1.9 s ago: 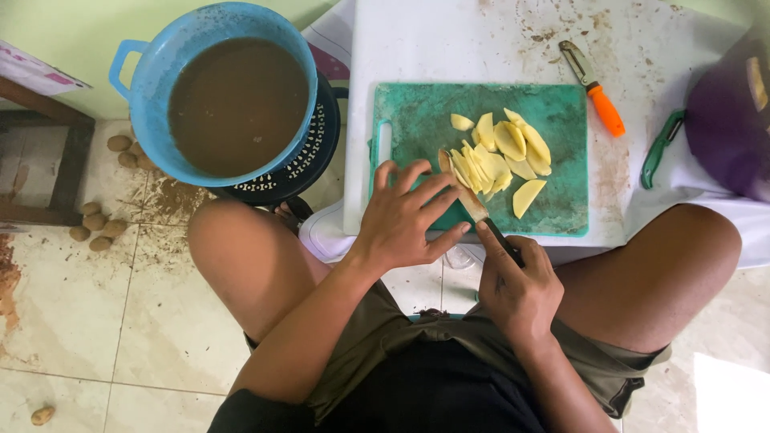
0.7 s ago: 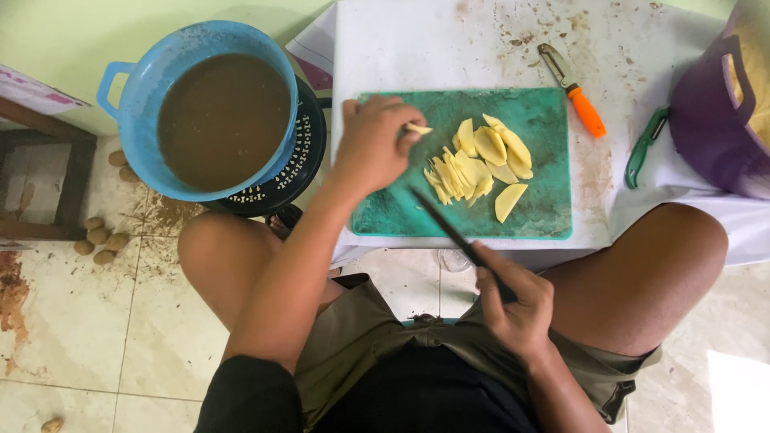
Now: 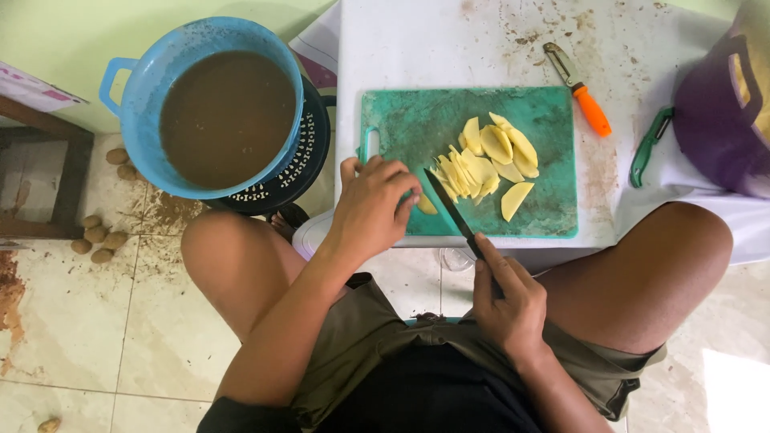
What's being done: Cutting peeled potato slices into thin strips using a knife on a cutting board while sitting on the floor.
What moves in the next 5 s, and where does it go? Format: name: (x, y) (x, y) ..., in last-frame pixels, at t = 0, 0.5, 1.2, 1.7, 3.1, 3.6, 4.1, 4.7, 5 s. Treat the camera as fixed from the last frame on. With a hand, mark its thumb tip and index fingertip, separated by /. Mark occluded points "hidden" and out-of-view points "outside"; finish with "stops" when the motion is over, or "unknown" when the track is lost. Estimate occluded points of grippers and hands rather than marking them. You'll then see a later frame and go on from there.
black-handled kitchen knife: (467, 235) (452, 240) (445, 238) (453, 241) (464, 245) (450, 252) (462, 246) (446, 248) (454, 251)
left hand: (416, 199)/(414, 196) (409, 215)/(422, 205) (409, 207)/(421, 211) (404, 213)/(417, 212) (403, 218)/(419, 211) stops
right hand: (485, 262)/(478, 234) (473, 273)/(462, 242) (468, 267)/(447, 238) (476, 277)/(465, 245) (486, 276)/(476, 249) (474, 279)/(459, 254) (485, 277)/(476, 251) (472, 278)/(455, 252) (478, 282)/(467, 255)

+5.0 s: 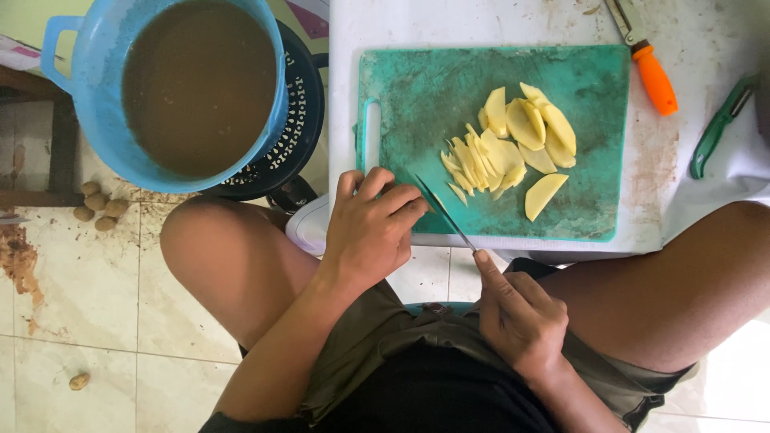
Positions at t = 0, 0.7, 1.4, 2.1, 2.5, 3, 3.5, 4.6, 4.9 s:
black-handled kitchen knife: (469, 244) (468, 236) (460, 234) (479, 220) (481, 224) (565, 208) (538, 216) (474, 213) (462, 218)
small peeled potato piece: (427, 206) (427, 201) (427, 196) (453, 183) hidden hidden hidden hidden hidden
peeled potato wedge: (496, 111) (496, 111) (496, 111) (496, 111) (496, 111) (490, 100) (467, 87) (425, 177) (426, 182)
left hand: (405, 212)/(424, 203) (404, 211)/(420, 202) (409, 217)/(417, 202) (455, 230)/(448, 193) (467, 225)/(456, 179) (488, 112)/(499, 80) (455, 91)/(479, 52) (412, 179)/(418, 182) (409, 188)/(420, 174)
right hand: (496, 279)/(485, 251) (493, 268)/(480, 241) (490, 264)/(473, 239) (504, 257)/(485, 236) (502, 258)/(491, 237) (568, 247)/(587, 219) (549, 251)/(558, 219) (493, 242)/(485, 216) (486, 256)/(475, 226)

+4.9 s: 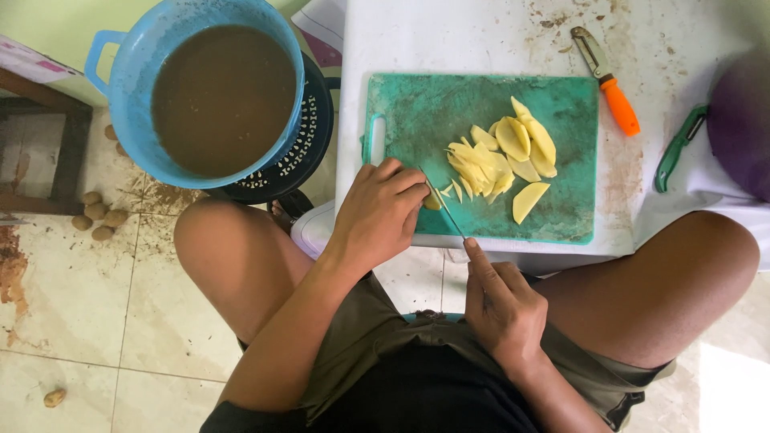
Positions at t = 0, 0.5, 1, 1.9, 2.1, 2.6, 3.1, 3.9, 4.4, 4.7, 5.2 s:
black-handled kitchen knife: (461, 233) (456, 236) (458, 232) (454, 226) (467, 226) (453, 232) (456, 230) (455, 229) (445, 222) (456, 224) (444, 223)
right hand: (482, 269)/(472, 240) (480, 272)/(467, 243) (478, 261)/(464, 233) (471, 257)/(460, 228) (483, 258)/(475, 230) (471, 269)/(461, 237) (474, 267)/(467, 236) (472, 260)/(461, 230) (462, 253)/(448, 225) (471, 254)/(462, 226) (459, 253)/(448, 224)

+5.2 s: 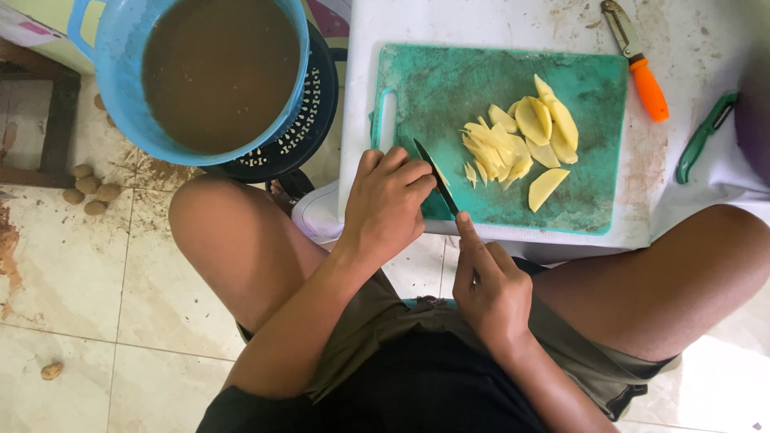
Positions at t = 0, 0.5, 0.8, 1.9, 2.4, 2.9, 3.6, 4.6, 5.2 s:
black-handled kitchen knife: (455, 210) (459, 217) (456, 216) (496, 201) (480, 211) (483, 219) (496, 214) (647, 208) (632, 206)
peeled potato wedge: (439, 179) (434, 181) (436, 179) (474, 164) hidden hidden hidden hidden hidden
stack of long potato slices: (561, 117) (561, 117) (561, 117) (561, 117) (561, 117) (561, 117) (561, 117) (566, 128) (517, 96)
bunch of rounded potato slices: (533, 121) (533, 121) (533, 121) (533, 121) (533, 121) (533, 121) (533, 121) (546, 135) (536, 130)
left hand: (415, 190)/(435, 182) (411, 181)/(426, 184) (411, 183)/(428, 181) (465, 202)/(474, 174) (476, 219)/(473, 176) (420, 198)/(430, 138) (400, 156)/(410, 145) (535, 141)/(568, 104) (494, 88)/(513, 100)
right hand: (469, 242)/(459, 212) (478, 248)/(468, 219) (475, 248)/(463, 219) (509, 229)/(496, 212) (495, 233)/(477, 222) (498, 249)/(499, 220) (508, 236)/(506, 213) (645, 243)/(661, 216) (636, 241)/(646, 213)

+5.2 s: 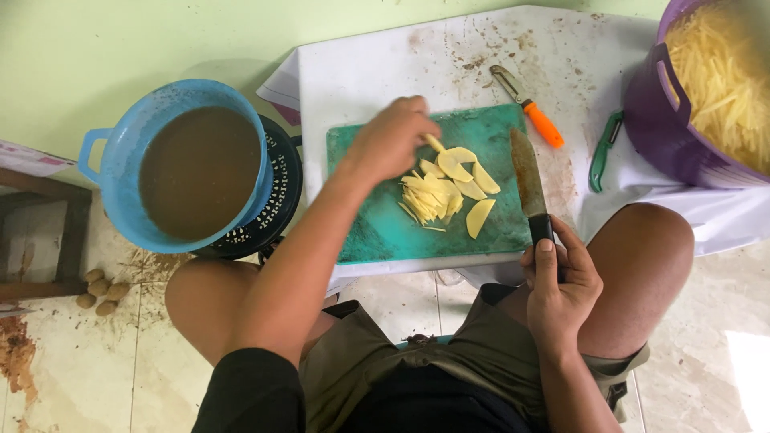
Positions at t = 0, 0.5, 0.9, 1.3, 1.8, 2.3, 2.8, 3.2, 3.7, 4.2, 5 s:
black-handled kitchen knife: (538, 214) (523, 234) (532, 266) (530, 254) (522, 260) (521, 248) (506, 244) (517, 252) (517, 234) (511, 234) (562, 221)
stack of long potato slices: (433, 142) (379, 147) (365, 145) stops
half-moon potato slice: (479, 216) (479, 216) (479, 214) (494, 199) (494, 199) (494, 199) (494, 199) (494, 199) (494, 199) (494, 199) (502, 204)
pile of thin potato strips: (426, 200) (426, 200) (433, 204) (425, 204) (421, 206) (418, 207) (415, 208) (410, 204) (393, 202) (372, 199) (372, 199)
left hand: (415, 139)/(432, 145) (387, 161)/(395, 138) (429, 207)/(435, 197) (413, 209)/(416, 205) (420, 210)/(424, 198) (419, 205)/(425, 188) (410, 202)/(427, 183) (405, 200)/(420, 200) (407, 196)/(415, 190) (414, 182)/(416, 178) (430, 187)/(448, 188)
right hand: (547, 243)/(551, 218) (541, 265)/(547, 238) (566, 300)/(553, 268) (552, 281)/(547, 254) (548, 286)/(540, 259) (548, 272)/(541, 247) (527, 267)/(524, 238) (543, 276)/(536, 247) (540, 256)/(536, 230) (542, 255)/(531, 231) (598, 234)/(584, 211)

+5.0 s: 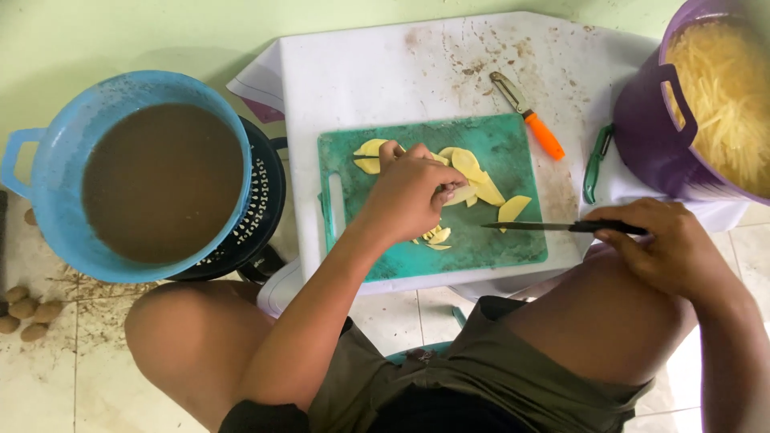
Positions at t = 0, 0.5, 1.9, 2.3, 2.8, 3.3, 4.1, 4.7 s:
black-handled kitchen knife: (569, 226) (559, 205) (555, 194) (568, 199) (430, 255) (429, 245) (499, 255) (497, 267)
half-moon potato slice: (513, 210) (517, 202) (511, 157) stops
pile of thin potato strips: (434, 233) (434, 233) (421, 207) (421, 206) (413, 206) (428, 207) (495, 204) (497, 208)
small peeled potato piece: hidden hidden hidden hidden (343, 155) (354, 157) (361, 164) (406, 199)
left hand: (442, 193)/(461, 194) (432, 169)/(452, 158) (415, 230)/(431, 229) (431, 235)/(436, 239) (336, 173)/(337, 146) (350, 163)/(368, 149) (354, 180)/(367, 157) (394, 210)/(414, 191)
right hand: (605, 240)/(591, 217) (592, 216)/(581, 194) (580, 208)/(578, 186) (593, 216)/(592, 195) (448, 301)/(445, 258) (437, 285)/(423, 250) (508, 304)/(498, 268) (519, 292)/(498, 261)

